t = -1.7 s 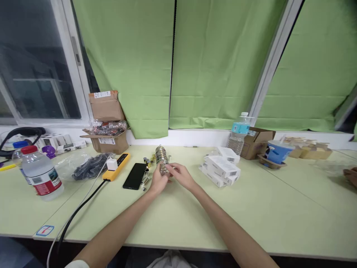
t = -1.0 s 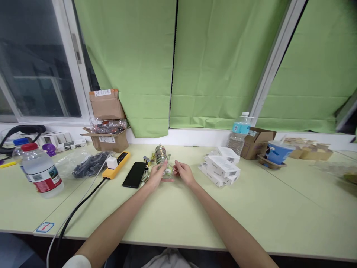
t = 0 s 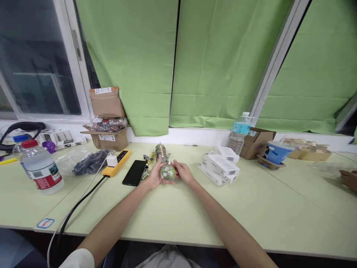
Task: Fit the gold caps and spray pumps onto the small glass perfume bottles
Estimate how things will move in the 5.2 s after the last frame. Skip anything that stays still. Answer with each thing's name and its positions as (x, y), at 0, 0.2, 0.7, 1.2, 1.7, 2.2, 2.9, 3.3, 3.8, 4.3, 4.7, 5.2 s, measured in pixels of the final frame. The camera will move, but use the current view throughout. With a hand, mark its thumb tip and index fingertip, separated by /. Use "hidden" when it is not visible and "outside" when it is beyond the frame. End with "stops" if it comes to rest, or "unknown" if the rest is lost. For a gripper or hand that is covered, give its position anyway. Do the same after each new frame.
left hand: (162, 157)/(174, 164) (160, 156)/(174, 164) (164, 159)/(174, 164) (169, 166)/(174, 165) (169, 165)/(174, 165) (168, 168)/(173, 163) (170, 173)/(173, 164) (169, 176)/(173, 164) (166, 177)/(172, 164) (168, 178)/(172, 164) (171, 179)/(173, 164) (167, 161)/(174, 165)

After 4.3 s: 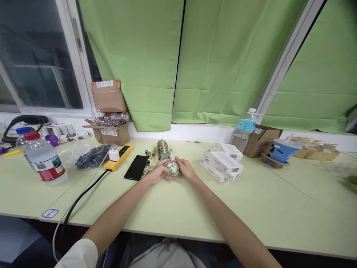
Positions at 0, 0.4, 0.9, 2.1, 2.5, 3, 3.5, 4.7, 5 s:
left hand: (170, 174)/(174, 160) (173, 175)/(175, 160) (169, 157)/(176, 161) (168, 155)/(175, 159) (173, 163)/(173, 158) (172, 164)/(173, 157) (171, 162)/(172, 155) (174, 166)/(173, 154) (174, 167)/(173, 153)

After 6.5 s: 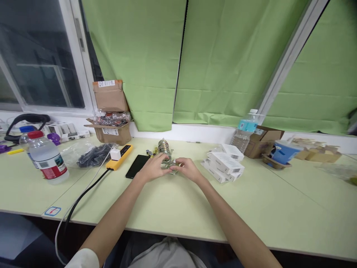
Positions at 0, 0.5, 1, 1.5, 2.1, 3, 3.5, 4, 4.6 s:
gold spray pump: hidden hidden hidden (158, 164) (170, 158) (170, 160) stops
left hand: (172, 171)/(171, 161) (154, 163)/(149, 164) (153, 174)/(150, 171) (159, 168)/(158, 168) (169, 159)/(171, 155) (170, 161)/(172, 160) (170, 161)/(172, 160) stops
right hand: (172, 167)/(176, 170) (169, 168)/(173, 170) (169, 168)/(173, 170) (168, 168)/(170, 169) (166, 169)/(166, 166) (167, 169)/(164, 163) (166, 169)/(164, 163) (167, 172)/(165, 167) (168, 172)/(165, 167)

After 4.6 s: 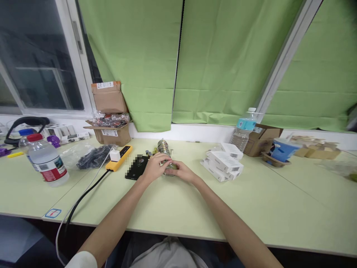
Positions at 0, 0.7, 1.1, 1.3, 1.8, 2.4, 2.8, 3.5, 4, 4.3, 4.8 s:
gold spray pump: (170, 161) (170, 161) (170, 161) (171, 161) (171, 161) (171, 161) (171, 160) (177, 157) (176, 157) (171, 160) hidden
gold cap: hidden hidden hidden hidden hidden hidden (161, 172) (162, 170) (163, 160) (164, 151) (169, 156)
left hand: (171, 162)/(173, 162) (171, 161)/(172, 163) (170, 161)/(172, 162) (170, 161)/(172, 162) (170, 162)/(171, 163) (171, 162)/(170, 160) (162, 160)/(158, 163) (163, 176)/(166, 171) (167, 160)/(166, 164) (164, 153)/(165, 149) (169, 157)/(171, 155)
right hand: (167, 172)/(164, 167) (167, 171)/(166, 168) (166, 170)/(167, 168) (166, 170)/(167, 168) (167, 170)/(167, 168) (167, 171)/(167, 169) (169, 171)/(168, 167) (173, 167)/(173, 165) (172, 167)/(172, 165) (168, 171)/(167, 167) (165, 173)/(164, 168)

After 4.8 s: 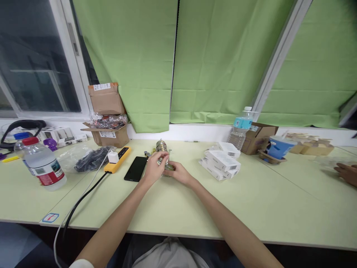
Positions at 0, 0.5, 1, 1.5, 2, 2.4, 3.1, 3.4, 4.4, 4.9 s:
round glass perfume bottle: (169, 168) (169, 168) (169, 168) (169, 168) (169, 168) (169, 168) (171, 167) (173, 163) (181, 158) (181, 159)
round glass perfume bottle: (164, 158) (164, 158) (164, 158) (164, 158) (164, 158) (164, 158) (164, 158) (164, 158) (165, 160) (169, 166)
gold cap: (167, 156) (167, 159) (166, 160) (167, 160) (167, 160) (168, 160) (168, 160) (174, 156) (182, 151) (182, 151)
left hand: (167, 158)/(169, 155) (166, 160)/(167, 161) (163, 163)/(167, 162) (167, 163)/(169, 162) (167, 163)/(168, 164) (168, 162)/(167, 165) (167, 162)/(168, 160) (162, 159)/(163, 157) (162, 161)/(163, 157) (165, 168)/(168, 162)
right hand: (163, 173)/(163, 168) (163, 172)/(163, 168) (163, 173)/(163, 168) (164, 172)/(163, 168) (164, 173)/(162, 166) (164, 172)/(162, 167) (164, 171)/(164, 168) (170, 167)/(171, 165) (180, 160)/(180, 155) (181, 157)/(184, 149)

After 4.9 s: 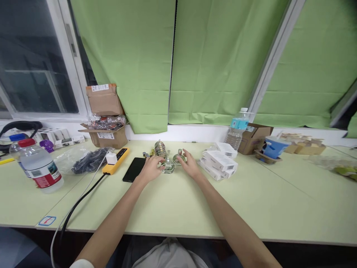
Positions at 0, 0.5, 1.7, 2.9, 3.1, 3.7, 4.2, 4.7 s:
gold spray pump: hidden hidden (153, 170) (164, 157) stops
left hand: (164, 168)/(166, 163) (148, 161)/(150, 157) (156, 175)/(156, 175) (164, 158)/(166, 156) (164, 158)/(166, 156) (165, 160)/(167, 158) (165, 161)/(168, 159) (164, 161)/(169, 161)
right hand: (180, 158)/(183, 150) (169, 163)/(169, 166) (167, 169)/(171, 170) (164, 170)/(168, 171) stops

